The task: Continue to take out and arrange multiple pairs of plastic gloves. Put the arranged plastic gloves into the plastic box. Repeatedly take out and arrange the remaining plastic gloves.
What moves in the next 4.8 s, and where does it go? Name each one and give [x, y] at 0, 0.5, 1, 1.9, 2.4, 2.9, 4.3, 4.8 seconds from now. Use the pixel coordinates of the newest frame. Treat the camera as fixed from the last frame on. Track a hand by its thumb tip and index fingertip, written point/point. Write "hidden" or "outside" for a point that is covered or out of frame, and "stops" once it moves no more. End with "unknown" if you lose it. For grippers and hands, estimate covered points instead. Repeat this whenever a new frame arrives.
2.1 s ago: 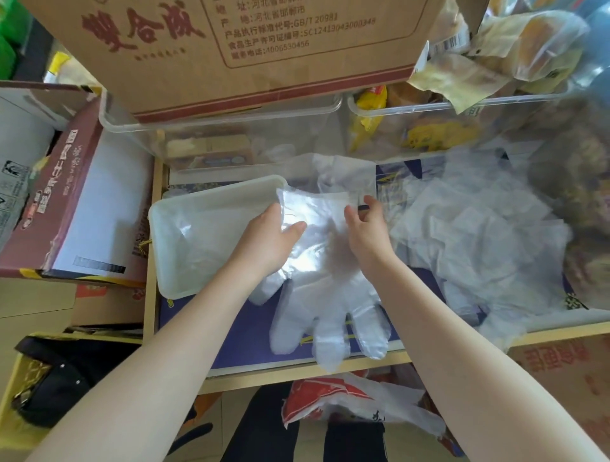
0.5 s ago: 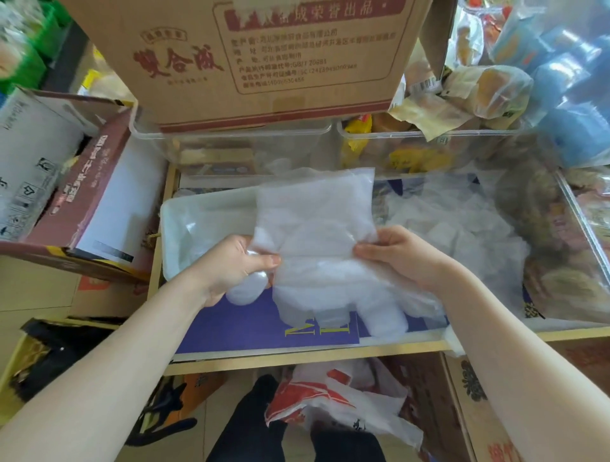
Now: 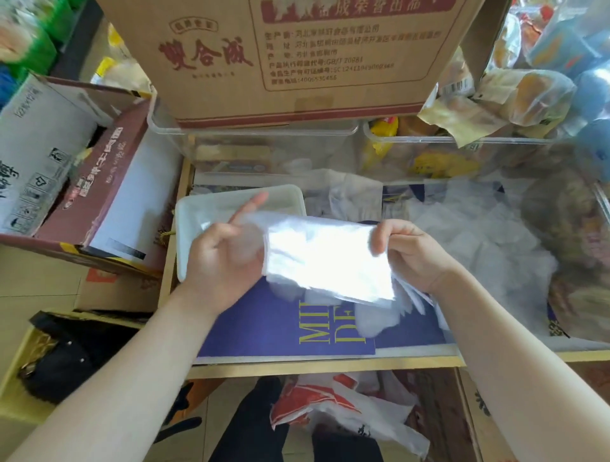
stack of clear plastic gloves: [326, 259] [291, 271] [250, 253] [246, 234] [246, 233] [252, 231] [240, 241] [225, 242]
white rectangular plastic box: [238, 224] [238, 224] [238, 224] [251, 235] [263, 230] [262, 228] [241, 244] [236, 241]
clear plastic glove: [345, 195] [345, 195] [345, 195] [345, 195] [345, 195] [345, 195] [345, 195] [343, 214]
left hand: [248, 223]/[277, 203] [253, 246]/[256, 237] [213, 228]/[179, 206] [204, 199]/[197, 190] [204, 213]/[212, 193] [193, 252]/[208, 240] [235, 304]/[255, 284] [294, 266]/[291, 239]
right hand: [377, 252]/[380, 253] [339, 245]/[327, 256] [280, 238]/[292, 235] [293, 199]/[289, 192] [276, 237]/[272, 217] [277, 247]/[275, 212] [343, 243]/[328, 212] [355, 227]/[359, 239]

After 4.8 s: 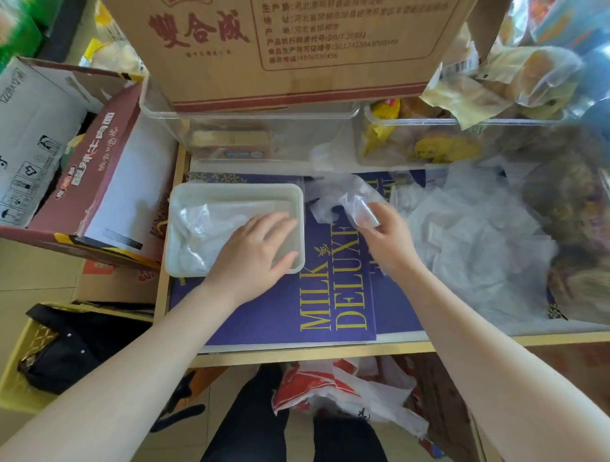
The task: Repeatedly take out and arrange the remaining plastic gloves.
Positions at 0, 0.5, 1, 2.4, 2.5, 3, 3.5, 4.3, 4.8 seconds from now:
clear plastic glove: [343, 200] [418, 296] [428, 279] [401, 293] [401, 292] [378, 294] [351, 296] [379, 231] [377, 251]
clear plastic glove: hidden hidden hidden [462, 283] [464, 283] [458, 252] [426, 250] [451, 285] [453, 361]
left hand: [295, 253]/[291, 226] [425, 289]/[427, 229] [402, 244]/[413, 258] [379, 244]/[381, 249] [379, 243]/[385, 250] [356, 238]/[361, 250] [334, 240]/[337, 253] [343, 217]/[355, 223] [367, 224]/[381, 238]
right hand: [355, 214]/[360, 225] [432, 267]/[423, 263] [454, 266]/[451, 271] [484, 289]/[481, 282] [492, 280]/[489, 285] [473, 230]/[463, 245] [460, 263]/[440, 260] [470, 265]/[477, 283] [433, 318]/[398, 332]

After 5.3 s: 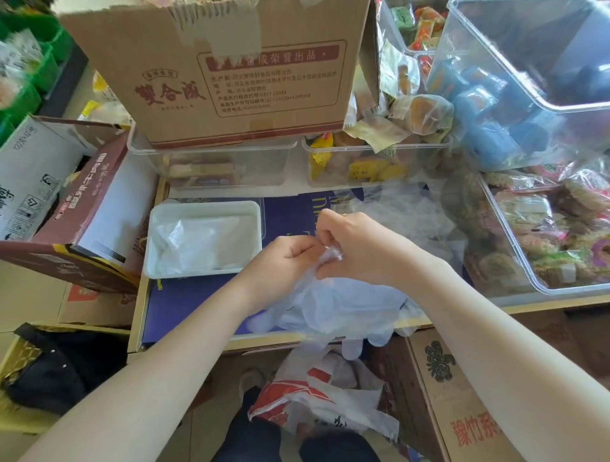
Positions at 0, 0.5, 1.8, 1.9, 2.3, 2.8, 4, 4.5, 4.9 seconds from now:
clear plastic glove: [310, 300] [302, 292] [339, 278] [338, 277] [336, 251] [323, 208] [345, 243] [340, 247] [333, 268]
clear plastic glove: [343, 300] [321, 292] [338, 282] [337, 281] [333, 256] [319, 211] hidden hidden hidden
clear plastic glove: hidden hidden [422, 271] [423, 269] [411, 263] [432, 206] [357, 228] [345, 245] [337, 268]
left hand: [337, 244]/[333, 266] [317, 259]/[325, 262] [325, 244]/[319, 255] [327, 237]/[321, 246] [319, 212]/[327, 217] [307, 169]/[316, 176] [348, 215]/[368, 218] [330, 214]/[357, 219] [320, 226]/[337, 229]
right hand: [316, 271]/[327, 238] [328, 274]/[325, 251] [429, 263]/[459, 253] [435, 261]/[463, 251] [451, 242]/[442, 242] [464, 183]/[455, 202] [381, 205]/[357, 220] [388, 197]/[404, 191] [369, 218]/[365, 234]

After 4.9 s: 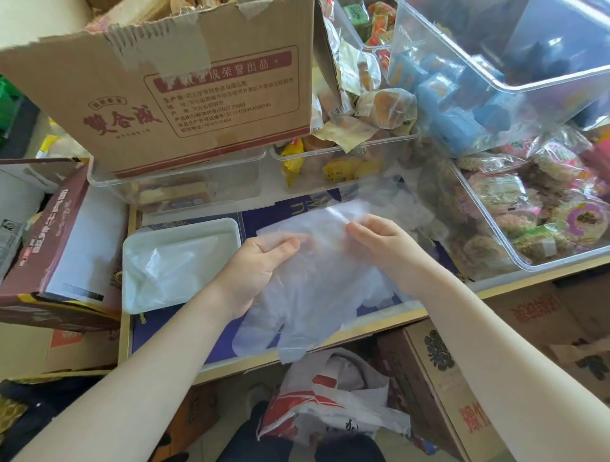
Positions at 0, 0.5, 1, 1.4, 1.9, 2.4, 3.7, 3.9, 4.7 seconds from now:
clear plastic glove: [313, 281] [332, 294] [305, 292] [305, 276] [307, 258] [307, 258] hidden hidden hidden
clear plastic glove: [319, 278] [334, 297] [305, 296] [304, 278] [304, 269] hidden hidden hidden hidden
clear plastic glove: hidden hidden [370, 239] [369, 243] [376, 235] [346, 238] [302, 283] [304, 283] [307, 280]
left hand: [297, 237]/[315, 237] [287, 264]/[292, 270] [266, 257]/[262, 269] [271, 240]/[265, 247] [371, 245]/[348, 215] [327, 248]/[337, 243] [255, 263]/[249, 257] [274, 254]/[267, 233] [284, 248]/[279, 259]
right hand: [346, 222]/[345, 239] [344, 245]/[347, 250] [372, 243]/[382, 215] [387, 231]/[390, 238] [407, 226]/[398, 235] [338, 261]/[328, 250] [328, 253]/[329, 257] [329, 247]/[327, 246] [336, 248]/[332, 247]

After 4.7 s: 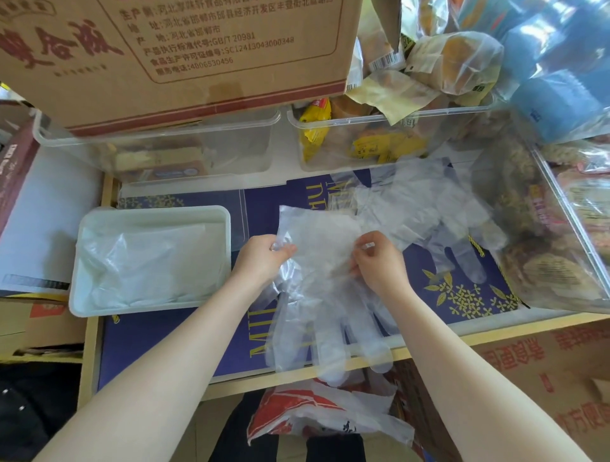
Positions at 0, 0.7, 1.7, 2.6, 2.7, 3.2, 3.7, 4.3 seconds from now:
clear plastic glove: [319, 286] [314, 279] [304, 280] hidden hidden hidden hidden hidden
clear plastic glove: [419, 210] [410, 212] [386, 246] [302, 269] [300, 270] [309, 276] stops
clear plastic glove: hidden hidden hidden hidden hidden [370, 218] [364, 224] [381, 229]
left hand: [294, 243]/[287, 256] [282, 226]/[267, 241] [345, 238]/[366, 240] [245, 243]/[243, 251] [248, 236]/[242, 233] [322, 254]/[318, 230] [326, 288]/[311, 233] [327, 290]/[313, 234]
right hand: [359, 249]/[354, 245] [371, 209]/[397, 195] [373, 261]/[370, 246] [339, 238]/[343, 244] [340, 234]/[346, 243] [366, 210]/[383, 210] [374, 222]/[380, 219] [401, 238]/[419, 234]

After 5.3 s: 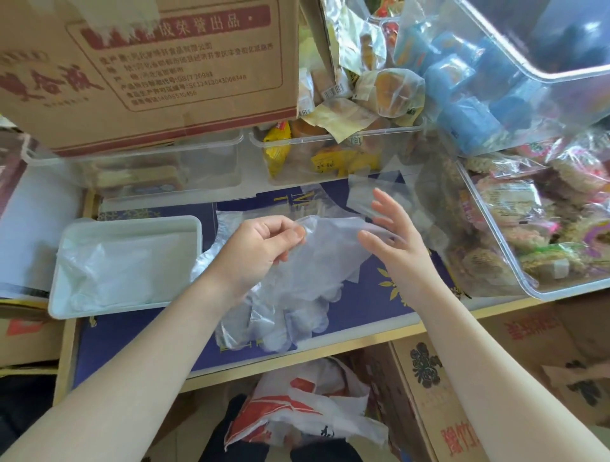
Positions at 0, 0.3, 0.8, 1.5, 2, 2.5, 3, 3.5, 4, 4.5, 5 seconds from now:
clear plastic glove: hidden hidden hidden hidden hidden hidden [279, 250] [303, 247] [291, 255] [284, 267] [286, 264]
clear plastic glove: [319, 252] [298, 251] [286, 215] [260, 273] [267, 275] [272, 280] [280, 250] [303, 248] [291, 255] [284, 267] [286, 264]
left hand: [302, 227]/[305, 243] [267, 214]/[256, 232] [223, 215]/[251, 225] [209, 253]/[212, 235] [246, 226]/[230, 211] [240, 234]/[226, 232] [264, 209]/[268, 210] [264, 248]/[276, 253] [256, 250]/[269, 248] [256, 273]/[262, 268] [264, 303]/[291, 278]
right hand: [358, 229]/[371, 189] [336, 214]/[329, 215] [332, 187]/[322, 196] [289, 220]/[290, 228] [284, 216]/[291, 228] [284, 214]/[302, 222] [300, 205]/[303, 207] [317, 229]/[313, 227] [322, 243]/[323, 248] [315, 297]/[323, 284] [295, 305]/[314, 278]

